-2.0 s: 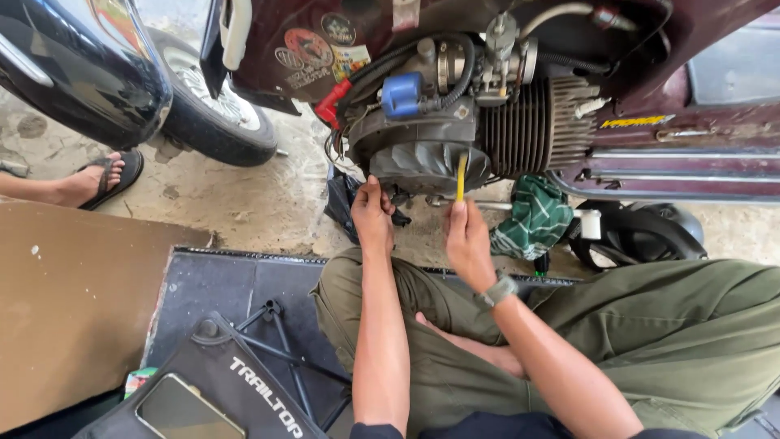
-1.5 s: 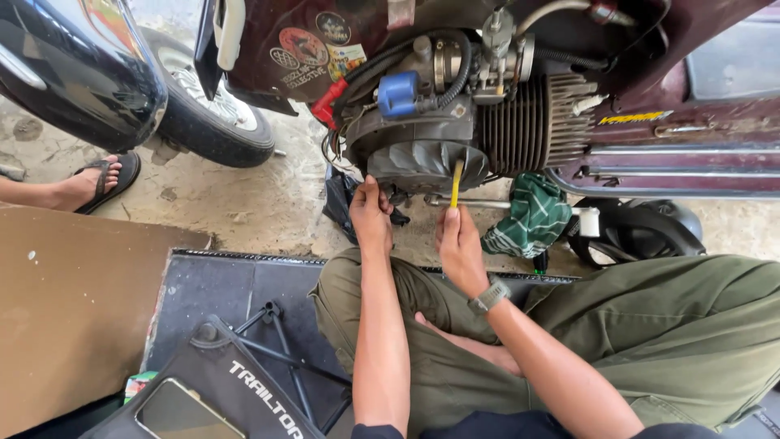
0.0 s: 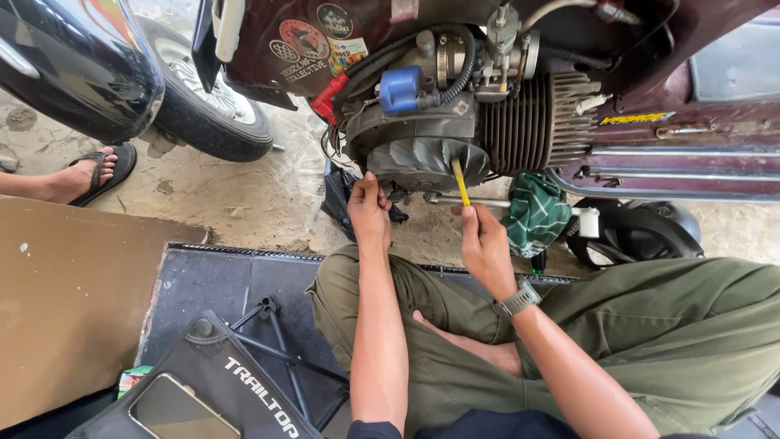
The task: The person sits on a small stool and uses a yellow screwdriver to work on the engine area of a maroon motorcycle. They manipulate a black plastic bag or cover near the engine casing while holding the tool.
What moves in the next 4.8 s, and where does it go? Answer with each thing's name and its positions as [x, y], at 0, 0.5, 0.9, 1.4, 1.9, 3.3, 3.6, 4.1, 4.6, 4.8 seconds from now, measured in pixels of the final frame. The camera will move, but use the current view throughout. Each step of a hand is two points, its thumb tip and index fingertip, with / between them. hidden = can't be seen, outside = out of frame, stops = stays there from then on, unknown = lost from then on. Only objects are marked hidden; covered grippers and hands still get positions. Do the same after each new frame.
yellow-handled brush tool: [462, 188] [458, 170] [458, 167] [475, 153] [484, 167] [475, 157] [471, 172] [459, 177] [459, 183] [455, 174]
right hand: [471, 209]/[454, 215] [468, 191]/[448, 200] [467, 192]/[446, 203] [492, 170]/[489, 166] [504, 183]/[502, 184] [495, 168]/[491, 169] [490, 195]/[481, 188] [469, 197]/[463, 190] [466, 208]/[462, 197] [462, 194]/[458, 187]

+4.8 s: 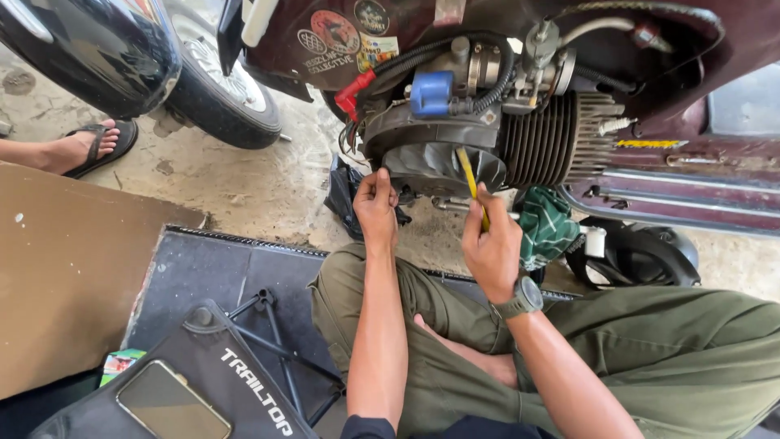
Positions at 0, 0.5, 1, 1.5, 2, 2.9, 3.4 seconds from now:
right hand: [477, 204]/[474, 196] [478, 219]/[477, 210] [473, 206]/[472, 198] [481, 220]/[479, 214] [475, 207]/[473, 204] [473, 215]/[470, 212] [471, 214]/[465, 211]

